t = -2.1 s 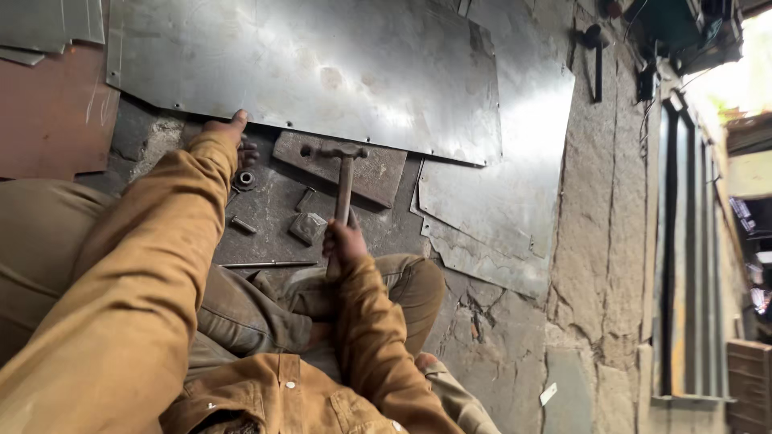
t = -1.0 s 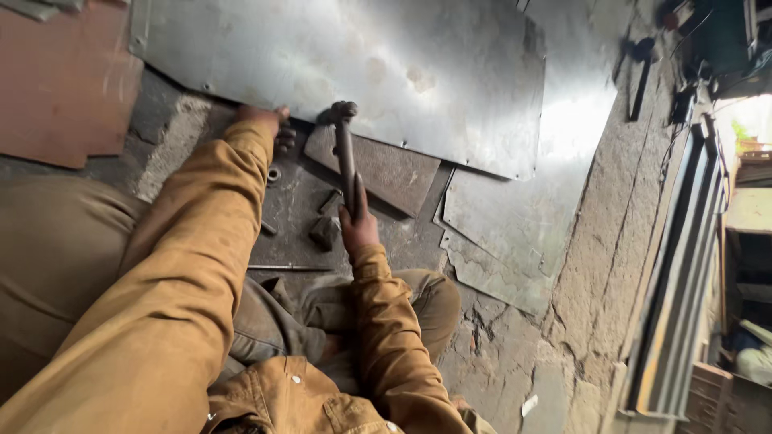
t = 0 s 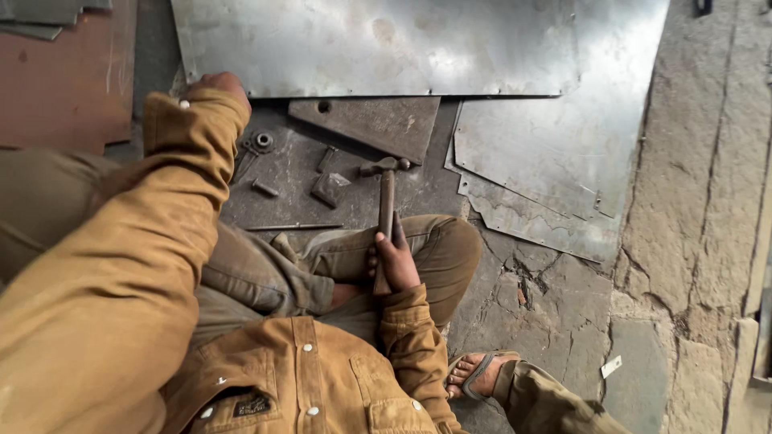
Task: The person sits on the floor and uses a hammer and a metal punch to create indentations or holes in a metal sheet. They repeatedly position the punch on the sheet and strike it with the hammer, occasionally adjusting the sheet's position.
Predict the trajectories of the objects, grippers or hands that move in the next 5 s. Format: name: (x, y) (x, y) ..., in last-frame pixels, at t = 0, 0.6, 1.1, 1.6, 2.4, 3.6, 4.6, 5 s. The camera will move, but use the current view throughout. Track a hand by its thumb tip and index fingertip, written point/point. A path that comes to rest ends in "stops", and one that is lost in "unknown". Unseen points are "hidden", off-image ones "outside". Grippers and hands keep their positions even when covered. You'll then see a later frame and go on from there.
ball-peen hammer with wooden handle: (386, 215) (385, 207) (387, 198) (379, 138) (418, 145) (419, 133) (461, 85) (367, 126)
large steel sheet with punched edge holes: (374, 42) (374, 42) (374, 42) (374, 42) (374, 42) (300, 16) (324, 23) (307, 29)
short tapered metal punch: (245, 165) (272, 58) (304, 48) (305, 40) (280, 50) (302, 194) stops
left hand: (251, 119)/(231, 118) (280, 70)/(272, 50) (311, 50)/(309, 43) (314, 47)/(310, 44) (297, 59)/(293, 60) (243, 51)/(246, 75) (277, 70)/(283, 83) (272, 65)/(278, 76)
right hand: (378, 236)/(391, 212) (379, 231)/(388, 207) (379, 225)/(388, 206) (369, 174)/(378, 160) (378, 171)/(388, 161) (387, 171)/(398, 167) (382, 133)/(388, 141) (357, 171)/(383, 142)

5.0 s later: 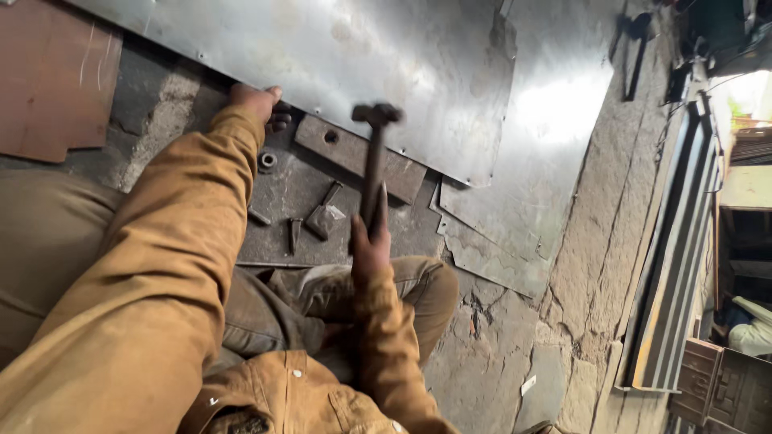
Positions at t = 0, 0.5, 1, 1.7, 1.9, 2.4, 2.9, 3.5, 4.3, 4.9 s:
ball-peen hammer with wooden handle: (373, 175) (380, 252) (373, 258) (379, 259) (383, 254) (388, 245) (494, 221) (504, 235) (435, 253) (374, 275)
large steel sheet with punched edge holes: (326, 60) (321, 86) (400, 160) (400, 160) (400, 160) (400, 160) (400, 160) (400, 160) (400, 160) (335, 88)
long thin metal punch: (271, 264) (271, 264) (271, 264) (302, 206) (313, 185) (348, 118) (373, 128) (368, 134) (310, 230) (279, 281)
left hand: (279, 86)/(282, 98) (292, 111)/(294, 134) (294, 198)/(279, 192) (302, 240)/(297, 240) (310, 232)/(302, 229) (348, 101)/(336, 94) (363, 122)/(362, 119) (363, 113)/(355, 106) (362, 93)/(358, 104) (268, 92)/(267, 112)
right hand: (356, 220)/(386, 192) (363, 285)/(372, 265) (361, 282)/(371, 258) (367, 279)/(378, 257) (369, 277)/(381, 255) (367, 287)/(396, 251) (432, 292)/(486, 251) (437, 302)/(492, 266) (400, 303)/(437, 267) (365, 297)/(380, 267)

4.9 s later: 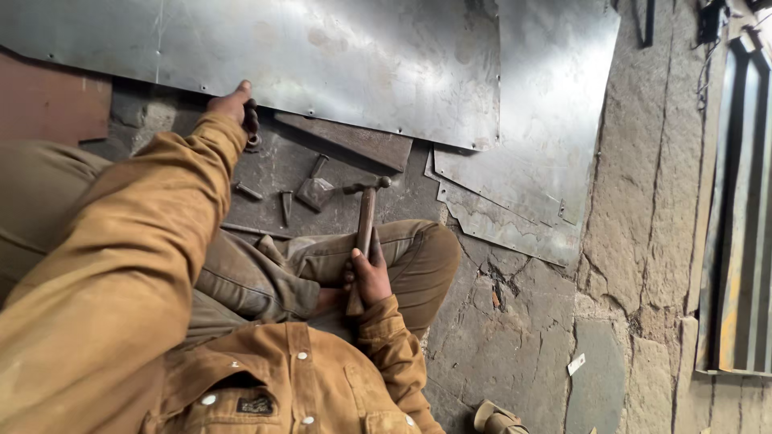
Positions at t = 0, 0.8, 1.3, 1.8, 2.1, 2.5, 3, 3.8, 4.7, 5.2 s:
ball-peen hammer with wooden handle: (364, 235) (347, 191) (499, 156) (414, 141) (364, 175) (384, 220) (537, 165) (327, 141) (329, 142) (340, 155)
large steel sheet with punched edge holes: (283, 51) (302, 35) (296, 16) (307, 16) (286, 12) (310, 13) (308, 20) (297, 14) (270, 1) (276, 16)
left hand: (247, 88)/(249, 106) (262, 72)/(259, 82) (248, 65)/(253, 79) (259, 68)/(261, 81) (279, 91)/(277, 98) outside/(194, 17) (286, 79)/(268, 84) (283, 74)/(271, 82) (271, 70)/(251, 70) (267, 74)/(250, 69)
right hand: (357, 255)/(371, 230) (341, 227)/(357, 201) (353, 138)/(372, 137) (352, 164)/(378, 140) (355, 213)/(377, 184) (366, 256)/(392, 225) (494, 189)/(508, 176) (334, 172)/(343, 153) (334, 175)/(347, 142) (333, 193)/(353, 165)

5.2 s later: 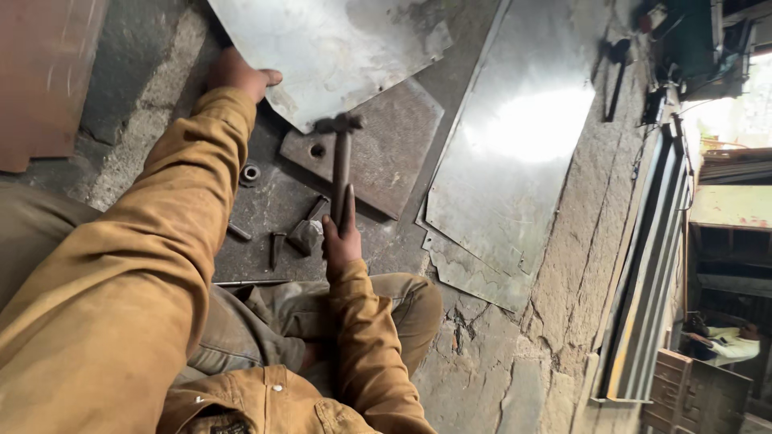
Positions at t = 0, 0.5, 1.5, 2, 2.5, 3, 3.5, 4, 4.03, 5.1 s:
ball-peen hammer with wooden handle: (340, 178) (349, 196) (365, 228) (419, 225) (368, 184) (346, 170) (360, 227) (414, 210) (430, 215) (343, 176)
large steel sheet with punched edge holes: (326, 48) (281, 13) (346, 33) (336, 57) (339, 75) (335, 77) (349, 65) (313, 46) (312, 46) (311, 62)
left hand: (277, 72)/(256, 59) (224, 87)/(225, 98) (234, 75)/(220, 91) (266, 99)/(262, 103) (268, 105)/(256, 105) (268, 107)/(263, 115) (211, 14)/outside (282, 94)/(271, 88) (280, 95)/(267, 88) (272, 95)/(253, 93)
right hand: (326, 219)/(351, 191) (403, 174)/(385, 171) (356, 236)/(353, 232) (372, 271)/(402, 236) (344, 213)/(378, 186) (331, 218)/(359, 189) (340, 274)/(370, 241) (373, 263)/(419, 228) (383, 267)/(433, 232) (330, 221)/(357, 188)

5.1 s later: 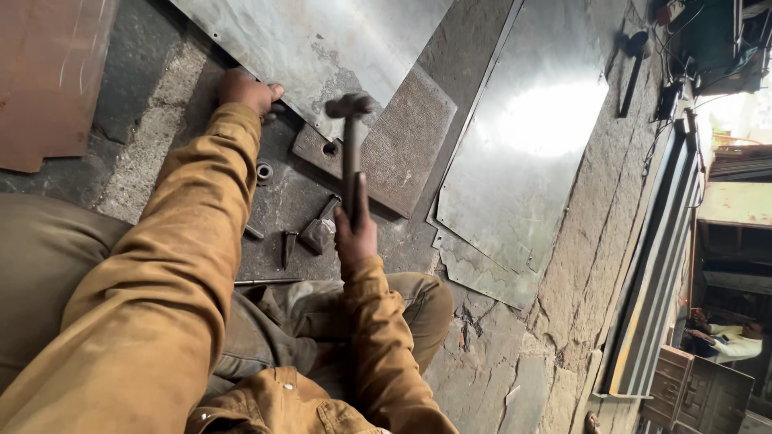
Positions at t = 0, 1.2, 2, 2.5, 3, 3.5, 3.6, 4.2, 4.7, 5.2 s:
ball-peen hammer with wooden handle: (351, 166) (358, 222) (318, 297) (291, 348) (291, 348) (303, 330) (297, 321) (325, 299) (383, 307) (371, 288)
large steel sheet with punched edge holes: (320, 48) (324, 66) (336, 108) (310, 73) (328, 74) (299, 72) (292, 65) (317, 90) stops
long thin metal punch: (265, 282) (265, 282) (265, 282) (265, 282) (265, 282) (265, 282) (265, 282) (265, 282) (296, 220) (341, 129)
round steel nut: (263, 172) (263, 172) (263, 172) (299, 162) (309, 153) (319, 144) stops
left hand: (280, 83)/(261, 81) (275, 78)/(273, 82) (263, 91)/(248, 108) (252, 63)/(250, 72) (260, 65)/(252, 66) (250, 71)/(245, 71) (248, 68)/(242, 67) (287, 116)/(271, 119) (288, 239)/(276, 233) (346, 87)/(332, 76)
right hand: (337, 211)/(365, 178) (345, 257)/(367, 223) (277, 199)/(268, 153) (287, 174)/(309, 151) (312, 158)/(329, 155) (314, 310)/(313, 291) (316, 303)/(317, 285) (335, 278)/(329, 268) (376, 302)/(377, 293) (361, 296)/(363, 284)

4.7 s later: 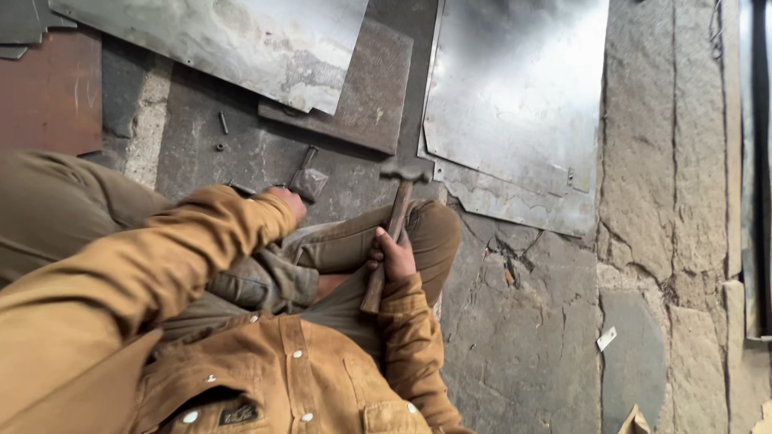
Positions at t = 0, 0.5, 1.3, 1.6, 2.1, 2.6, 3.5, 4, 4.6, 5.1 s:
ball-peen hammer with wooden handle: (393, 231) (378, 218) (448, 46) (425, 32) (342, 224) (336, 240) (344, 235) (412, 115) (322, 127) (318, 246)
large steel sheet with punched edge holes: (235, 39) (235, 39) (235, 39) (235, 39) (235, 39) (235, 39) (246, 6) (254, 8) (245, 10) outside
long thin metal punch: (267, 153) (265, 45) (312, 47) (307, 40) (284, 88) (265, 171) stops
left hand: (301, 205)/(291, 205) (278, 28)/(264, 24) (327, 66)/(328, 57) (321, 64)/(324, 59) (314, 72)/(319, 76) (295, 148)/(272, 152) (251, 71)/(251, 79) (251, 70)/(250, 83) (245, 69)/(235, 81) (231, 52)/(226, 66)
right hand: (382, 226)/(385, 222) (367, 225)/(370, 218) (383, 122)/(401, 58) (393, 106)/(435, 43) (330, 235)/(351, 202) (334, 240)/(334, 222) (333, 257)/(352, 216) (349, 132)/(361, 137) (321, 161)/(336, 125) (359, 186)/(342, 178)

